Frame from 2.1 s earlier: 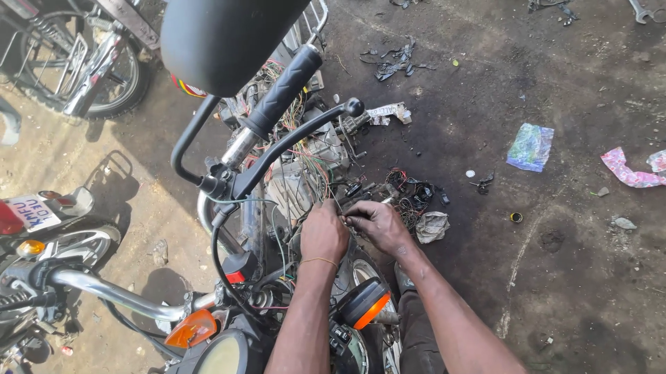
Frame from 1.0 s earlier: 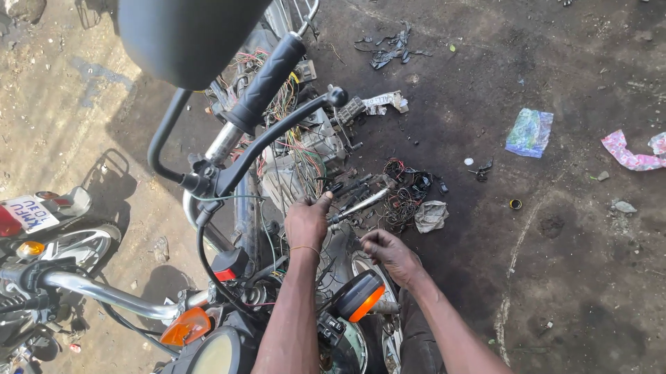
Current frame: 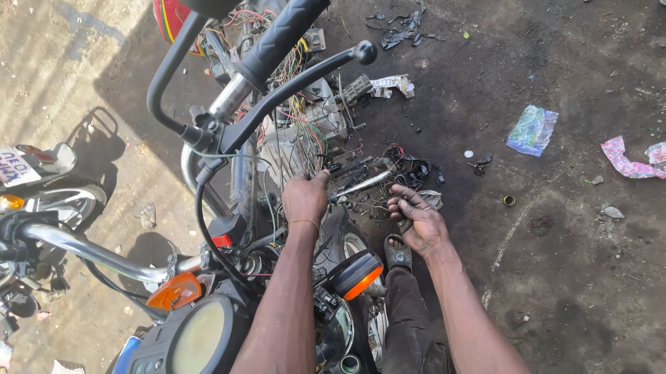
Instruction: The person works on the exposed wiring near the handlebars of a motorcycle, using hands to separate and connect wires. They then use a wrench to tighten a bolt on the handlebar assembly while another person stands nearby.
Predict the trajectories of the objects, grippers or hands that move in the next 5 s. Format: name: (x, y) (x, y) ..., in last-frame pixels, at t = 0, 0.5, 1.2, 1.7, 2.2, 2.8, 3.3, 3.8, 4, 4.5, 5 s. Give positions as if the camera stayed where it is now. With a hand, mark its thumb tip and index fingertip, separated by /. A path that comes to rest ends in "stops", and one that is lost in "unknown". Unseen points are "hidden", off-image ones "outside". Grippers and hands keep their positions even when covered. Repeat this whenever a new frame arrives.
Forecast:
bundle of multicoloured wires: (306, 156) (308, 157) (309, 155) (307, 159) (307, 161) (309, 158) (308, 159) (311, 162) (311, 164) (314, 166) (311, 178)
thin dark test wire: (387, 197) (374, 179) (373, 175) (375, 176) stops
left hand: (330, 174)/(327, 189) (336, 177)/(331, 189) (325, 178)/(330, 184) (324, 181)/(321, 185) (323, 188)/(318, 193) (322, 187)/(322, 189) (314, 193)/(311, 193) (332, 202)/(323, 188) (338, 203)/(332, 193) (339, 204)/(332, 205) (377, 214)/(364, 215)
right hand: (399, 203)/(395, 188) (374, 184)/(372, 178) (379, 180)/(374, 182) (380, 183)/(375, 183) stops

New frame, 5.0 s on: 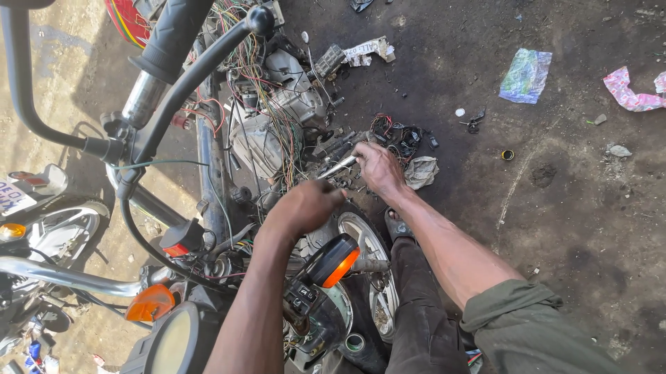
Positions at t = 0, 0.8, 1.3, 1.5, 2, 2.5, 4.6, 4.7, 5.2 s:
left hand: (345, 194)/(337, 196) (319, 315)/(312, 291) (315, 307)/(313, 295) (314, 311)/(314, 293) (305, 271)/(311, 288) (301, 271)/(307, 293) unknown
right hand: (360, 159)/(354, 161) (360, 158)/(356, 160) (361, 160)/(356, 159) (359, 159)/(356, 159) (352, 162)/(349, 165) (352, 162)/(346, 159) (353, 150)/(346, 138) (356, 162)/(347, 151) (356, 162)/(348, 155)

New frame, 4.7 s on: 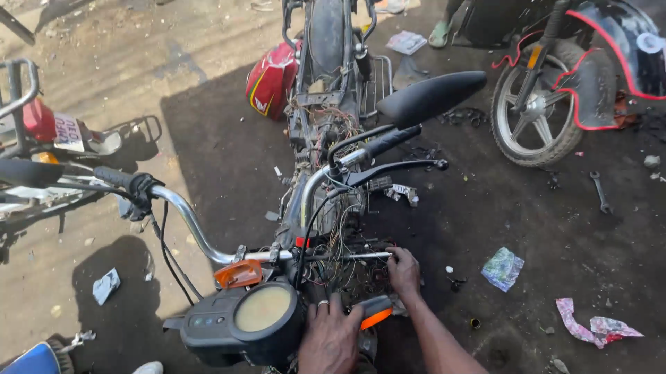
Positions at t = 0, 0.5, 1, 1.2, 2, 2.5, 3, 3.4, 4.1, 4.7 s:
bundle of multicoloured wires: (335, 237) (335, 237) (335, 237) (335, 237) (335, 237) (349, 217) (348, 216) (350, 215) (346, 220) (339, 242)
thin dark test wire: (390, 252) (386, 252) (382, 253) (386, 255) (402, 231) (412, 255) (395, 247) (404, 236) (438, 300) (432, 328)
left hand: (353, 323)/(355, 316) (357, 329)/(356, 322) (353, 334)/(361, 322) (352, 331)/(362, 317) (379, 263)/(378, 247) (388, 239)/(386, 242) (384, 234)/(382, 237) (380, 242)/(381, 244) (374, 251)/(366, 240) (470, 360)/(464, 350)
right hand: (392, 258)/(388, 247) (389, 259)/(384, 251) (384, 262)/(385, 264) (388, 267)/(385, 258) (408, 223)/(406, 219) (422, 259)/(419, 256) (399, 253)/(394, 254) (413, 238)/(409, 240) (441, 313)/(436, 315) (433, 343)/(424, 343)

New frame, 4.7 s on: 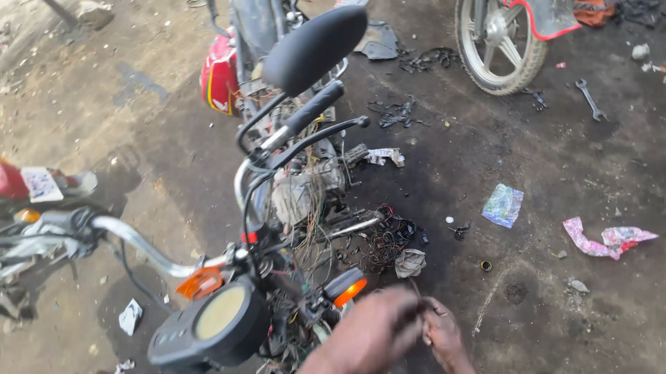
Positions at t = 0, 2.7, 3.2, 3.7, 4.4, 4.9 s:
thin dark test wire: (415, 288) (319, 226) (331, 231) (344, 232) hidden hidden
right hand: (419, 303)/(411, 304) (319, 227)/(328, 222) (335, 233)/(335, 225) (348, 234)/(345, 226) (345, 258)/(344, 260) (353, 239)/(350, 243)

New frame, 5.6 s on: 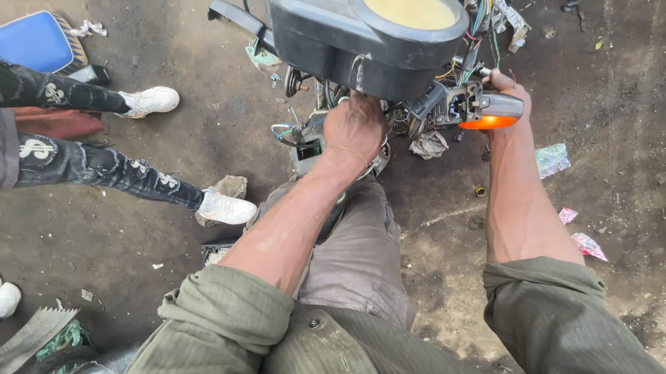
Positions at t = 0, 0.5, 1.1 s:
left hand: (370, 115)/(367, 115) (358, 197)/(357, 186) (292, 121)/(298, 118)
right hand: (492, 73)/(496, 70) (468, 91)/(466, 86) (428, 136)/(424, 131)

